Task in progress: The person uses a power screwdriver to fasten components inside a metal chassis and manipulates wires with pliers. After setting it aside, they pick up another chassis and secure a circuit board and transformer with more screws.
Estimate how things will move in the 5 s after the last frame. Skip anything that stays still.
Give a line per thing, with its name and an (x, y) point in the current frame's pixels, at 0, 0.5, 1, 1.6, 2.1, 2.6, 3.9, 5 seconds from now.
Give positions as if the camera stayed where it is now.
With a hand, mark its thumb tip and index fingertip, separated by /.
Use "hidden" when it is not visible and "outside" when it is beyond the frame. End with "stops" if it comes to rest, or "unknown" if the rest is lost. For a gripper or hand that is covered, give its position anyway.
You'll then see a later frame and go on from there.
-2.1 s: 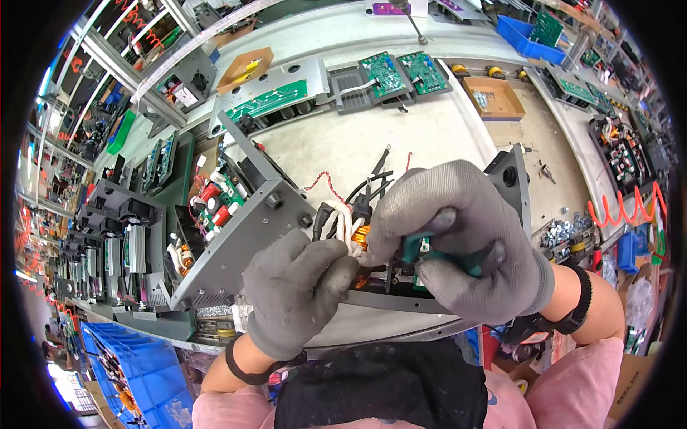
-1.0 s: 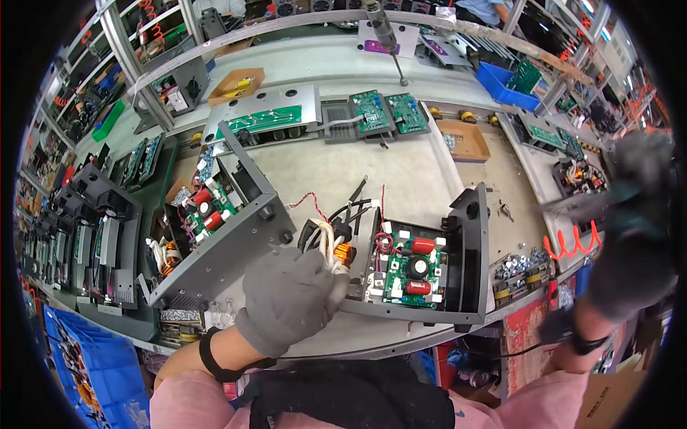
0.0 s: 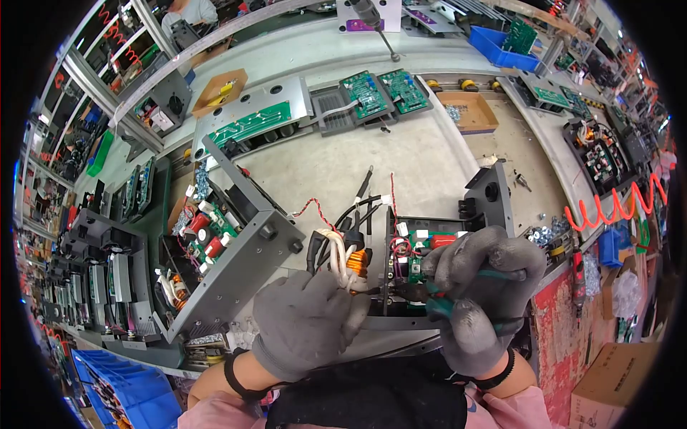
green-handled pliers: (432, 297) (427, 315) (405, 317) (448, 299) (431, 302) (461, 305) (441, 296) (448, 287)
right hand: (450, 316)/(500, 253) (441, 342)/(517, 300) (399, 331)/(481, 306) (449, 314)/(524, 251) (423, 317)/(478, 268) (421, 311)/(466, 283) (413, 289)/(445, 261) (410, 291)/(442, 261)

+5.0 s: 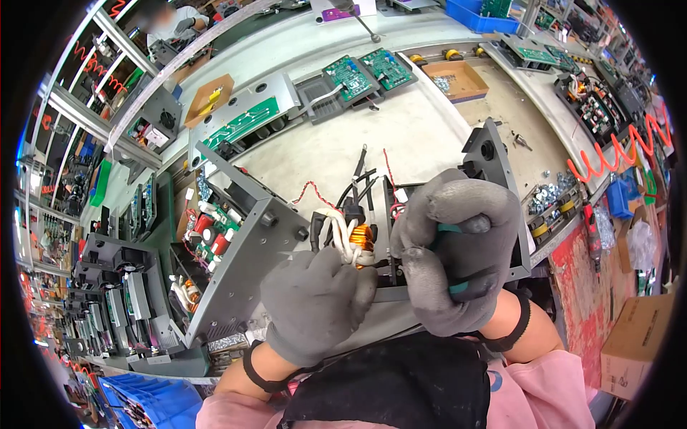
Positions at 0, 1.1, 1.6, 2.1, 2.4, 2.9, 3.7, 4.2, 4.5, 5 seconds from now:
open grey metal chassis with circuit board and copper coil: (395, 236) (449, 248) (486, 186) (445, 162) (449, 171) (512, 158) (484, 166) (483, 191) (507, 159) (477, 197)
green-handled pliers: (451, 241) (597, 262) stops
left hand: (366, 277)/(346, 288) (412, 326)/(388, 317) (429, 294)/(401, 274) (367, 304)/(353, 302) (366, 252)/(357, 248) (413, 129)/(401, 130) (407, 120)/(387, 94) (399, 130)/(378, 126) (400, 100)/(377, 92) (403, 132)/(381, 123)
right hand: (412, 251)/(435, 207) (539, 182)/(525, 170) (612, 145)/(567, 109) (482, 250)/(467, 225) (472, 265)/(495, 231) (591, 184)/(582, 201) (560, 225)/(558, 236) (609, 224)/(599, 215) (620, 284)/(607, 265) (597, 266)/(578, 266)

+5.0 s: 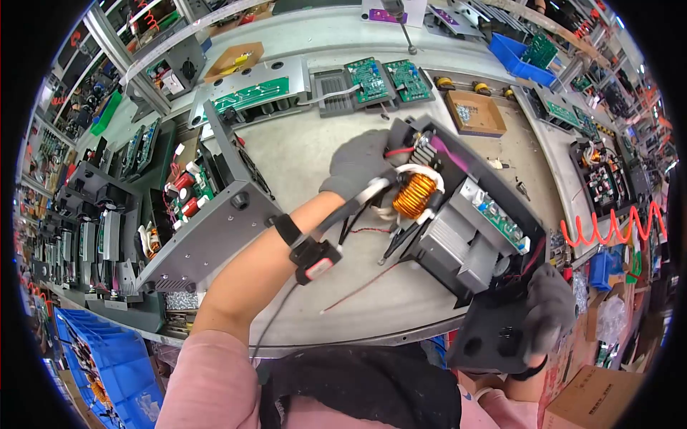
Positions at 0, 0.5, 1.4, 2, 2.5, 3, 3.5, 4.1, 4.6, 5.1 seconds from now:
open grey metal chassis with circuit board and copper coil: (462, 234) (449, 246) (458, 171) (452, 178) (417, 228) (415, 227) (402, 225) stops
green-handled pliers: (562, 326) (562, 326) (562, 326) (562, 326) (562, 326) (562, 326) (564, 317) (574, 353) (578, 350) (583, 347)
red pneumatic screwdriver: (568, 292) (568, 292) (568, 292) (568, 292) (568, 292) (568, 292) (568, 292) (568, 292) (600, 270) (567, 175)
left hand: (409, 150)/(390, 135) (370, 125)/(351, 119) (450, 176)/(446, 138) (425, 213)/(426, 188) (386, 270)/(383, 258) (390, 280)/(379, 257) (399, 280)/(381, 252) (395, 278)/(381, 253) (390, 282)/(383, 255) (392, 281)/(386, 256)
right hand: (559, 333)/(540, 327) (568, 203)/(556, 197) (534, 190)/(530, 174) (497, 234)/(539, 194) (478, 281)/(520, 241) (483, 278)/(521, 241) (563, 315)/(587, 301) (576, 341)/(585, 338) (598, 276)/(593, 267) (525, 179)/(521, 141)

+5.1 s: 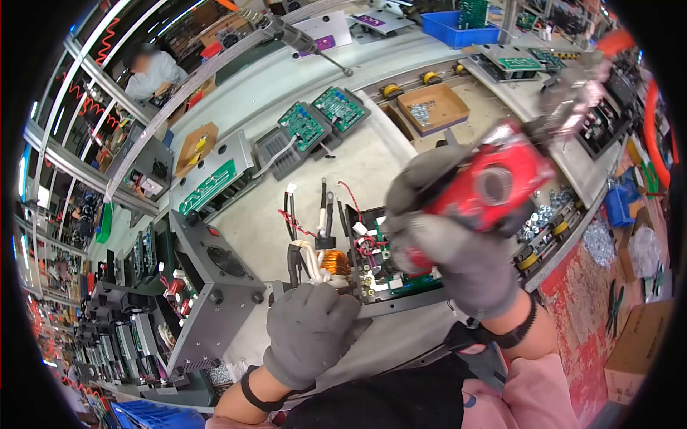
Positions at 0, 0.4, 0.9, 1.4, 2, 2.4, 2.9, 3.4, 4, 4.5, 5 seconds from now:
open grey metal chassis with circuit board and copper coil: (376, 266) (376, 266) (376, 266) (376, 266) (376, 266) (376, 266) (376, 266) (376, 266) (392, 250) (398, 177) (465, 87)
red pneumatic screwdriver: (488, 188) (465, 212) (457, 217) (437, 217) (452, 225) (452, 229) (645, 236) (589, 264) stops
left hand: (367, 329)/(350, 310) (366, 328)/(349, 307) (365, 327)/(351, 306) (361, 325)/(352, 308) (362, 325)/(350, 309) (363, 324)/(351, 308) (368, 328)/(348, 313) (294, 268)/(275, 245) (298, 306)/(273, 290) (322, 230)/(300, 211) (254, 166)/(248, 142)
right hand: (420, 227)/(422, 164) (370, 249)/(381, 210) (358, 266)/(360, 227) (354, 277)/(352, 224) (359, 280)/(356, 242) (358, 288)/(360, 235) (630, 235)/(636, 201) (587, 280)/(603, 264) (430, 157)/(428, 147) outside (584, 222)/(620, 219)

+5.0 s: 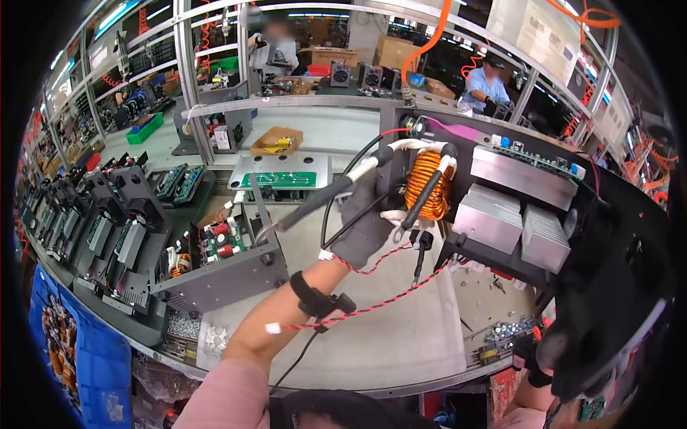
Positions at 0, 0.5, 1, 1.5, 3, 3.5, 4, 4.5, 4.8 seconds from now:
open grey metal chassis with circuit board and copper coil: (510, 214) (431, 310) (415, 279) stops
red pneumatic screwdriver: (536, 374) (536, 374) (536, 374) (539, 369) (488, 359) (489, 357) (492, 360) (478, 368) (466, 366)
left hand: (387, 193)/(392, 178) (351, 288)/(337, 298) (328, 261)/(330, 253) (454, 378)/(458, 368) (415, 334)/(416, 345) (411, 375)/(417, 370) (413, 363)/(421, 357) (412, 366)/(421, 363) (416, 372)/(422, 362)
right hand: (544, 298)/(564, 291) (514, 264)/(518, 240) (536, 326)/(551, 318) (548, 366)/(539, 359) (487, 358)/(501, 337) (476, 357)/(488, 336) (486, 361)/(496, 338) (448, 367)/(465, 347) (437, 366)/(455, 343)

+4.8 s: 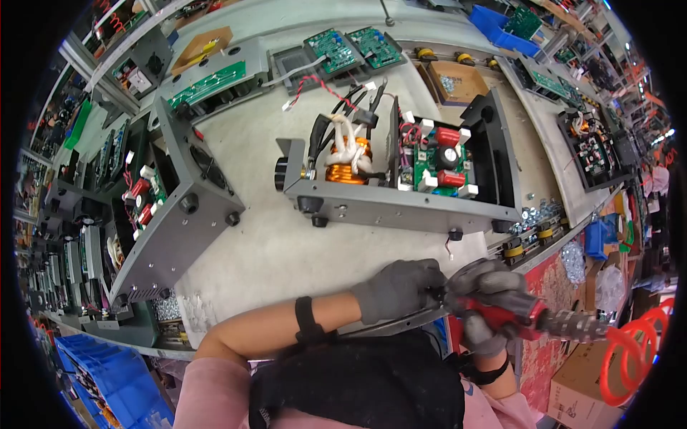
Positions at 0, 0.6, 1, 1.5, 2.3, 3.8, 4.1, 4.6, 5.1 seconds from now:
open grey metal chassis with circuit board and copper coil: (408, 169) (408, 169) (416, 174) (415, 217) (409, 258) stops
red pneumatic screwdriver: (502, 311) (531, 303) (587, 223) (572, 213) (646, 257) hidden (646, 344) (625, 313) (624, 253)
small brass screw: hidden hidden hidden hidden (366, 172) (416, 174) (407, 178) (461, 148) (469, 129)
left hand: (432, 301)/(438, 285) (419, 230)/(418, 203) (411, 234)/(355, 208) (381, 298)/(353, 278) (370, 123)/(381, 154) (413, 129)/(423, 184) (413, 122)/(406, 193) (346, 125)/(340, 148) (379, 199)/(365, 207)
right hand: (462, 317)/(487, 283) (507, 307)/(525, 279) (580, 212)/(586, 206) (565, 201)/(566, 204) unknown

